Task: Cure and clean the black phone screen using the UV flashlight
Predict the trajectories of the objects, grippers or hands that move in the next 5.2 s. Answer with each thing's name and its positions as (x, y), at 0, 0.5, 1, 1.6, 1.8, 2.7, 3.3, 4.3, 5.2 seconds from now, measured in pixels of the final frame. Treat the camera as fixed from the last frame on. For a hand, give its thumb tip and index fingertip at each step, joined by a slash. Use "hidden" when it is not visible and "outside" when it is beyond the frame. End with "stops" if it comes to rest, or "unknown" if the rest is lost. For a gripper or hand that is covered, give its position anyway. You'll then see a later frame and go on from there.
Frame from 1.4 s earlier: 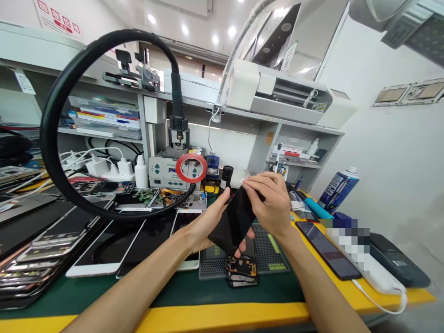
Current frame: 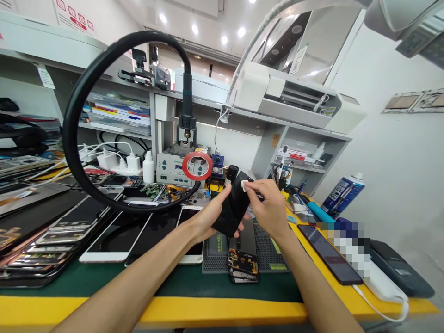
black phone screen: (232, 207) (230, 195) (230, 197) (232, 198) (229, 197) (216, 183) (219, 184) (215, 181) (218, 183)
small white cleaning wipe: (244, 185) (226, 201) (233, 205) (239, 190) (233, 193) (222, 208) (228, 204) (243, 197) (240, 196)
left hand: (231, 184)/(249, 205) (225, 181)/(242, 196) (225, 181)/(242, 198) (227, 182)/(244, 196) (226, 181)/(243, 192) (203, 170)/(229, 176) (207, 171)/(232, 178) (202, 169)/(227, 174) (206, 170)/(230, 177)
right hand: (248, 189)/(242, 187) (232, 204)/(226, 204) (238, 208)/(232, 208) (243, 194)/(238, 192) (237, 196)/(232, 194) (226, 215)/(221, 211) (234, 208)/(229, 206) (244, 196)/(242, 192) (242, 195)/(243, 195)

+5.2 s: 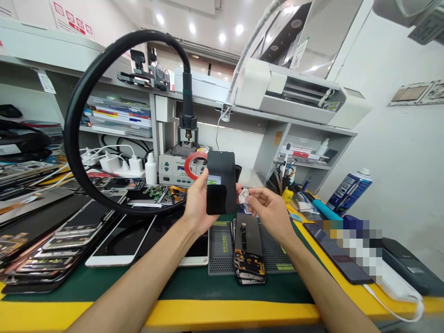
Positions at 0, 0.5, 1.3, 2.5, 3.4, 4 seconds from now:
black phone screen: (221, 183) (223, 184) (224, 185) (232, 191) (226, 192) (219, 191)
small white cleaning wipe: (244, 196) (243, 197) (238, 209) (224, 215) (232, 220) (226, 212)
left hand: (208, 170)/(234, 177) (210, 170)/(235, 178) (213, 171)/(239, 182) (221, 176)/(247, 188) (212, 173)/(239, 182) (209, 168)/(231, 174)
right hand: (247, 195)/(247, 194) (250, 197)/(246, 193) (238, 202)/(245, 209) (222, 208)/(227, 217) (225, 211)/(227, 217) (223, 204)/(228, 212)

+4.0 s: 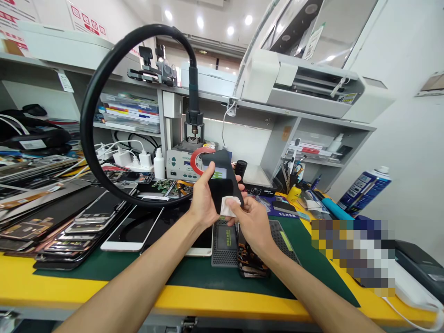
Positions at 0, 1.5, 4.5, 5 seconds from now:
black phone screen: (223, 186) (248, 211) (227, 184) (227, 185)
small white cleaning wipe: (230, 206) (265, 183) (282, 220) (282, 220)
left hand: (213, 163)/(236, 169) (242, 183)/(266, 217) (214, 165)/(240, 174) (215, 165)/(242, 177)
right hand: (227, 198)/(232, 207) (266, 176)/(270, 198) unknown

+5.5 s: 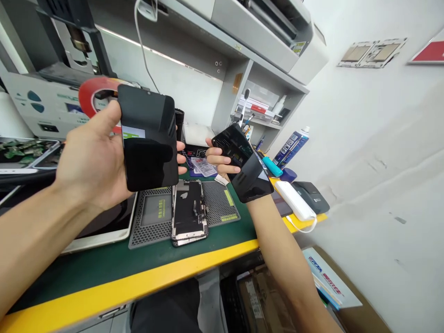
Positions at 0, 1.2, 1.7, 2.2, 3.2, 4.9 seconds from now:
black phone screen: (149, 139) (142, 139) (144, 139) (154, 148) (100, 117) (153, 155)
phone screen with orange flex circuit: (243, 164) (196, 190) (191, 203) (189, 209) stops
black UV flashlight: (179, 128) hidden hidden hidden (175, 140) (258, 118)
left hand: (121, 100)/(172, 127) (108, 100)/(168, 120) (107, 99)/(175, 119) (130, 113)/(180, 136) (40, 71)/(127, 97) (134, 115)/(183, 144)
right hand: (221, 142)/(199, 153) (201, 158)/(197, 154) (196, 170)/(194, 160) (192, 173)/(193, 168) (167, 144)/(181, 142) (195, 110)/(217, 105)

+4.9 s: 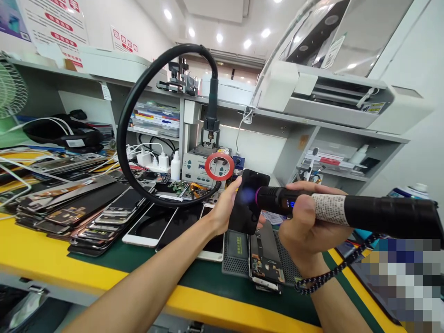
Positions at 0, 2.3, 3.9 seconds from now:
black UV flashlight: (347, 209) (345, 216) (336, 209)
left hand: (242, 178)/(266, 196) (268, 207)/(271, 211) (270, 215)/(273, 212)
right hand: (298, 193)/(309, 188) (331, 203)/(345, 195) (316, 196)/(337, 187)

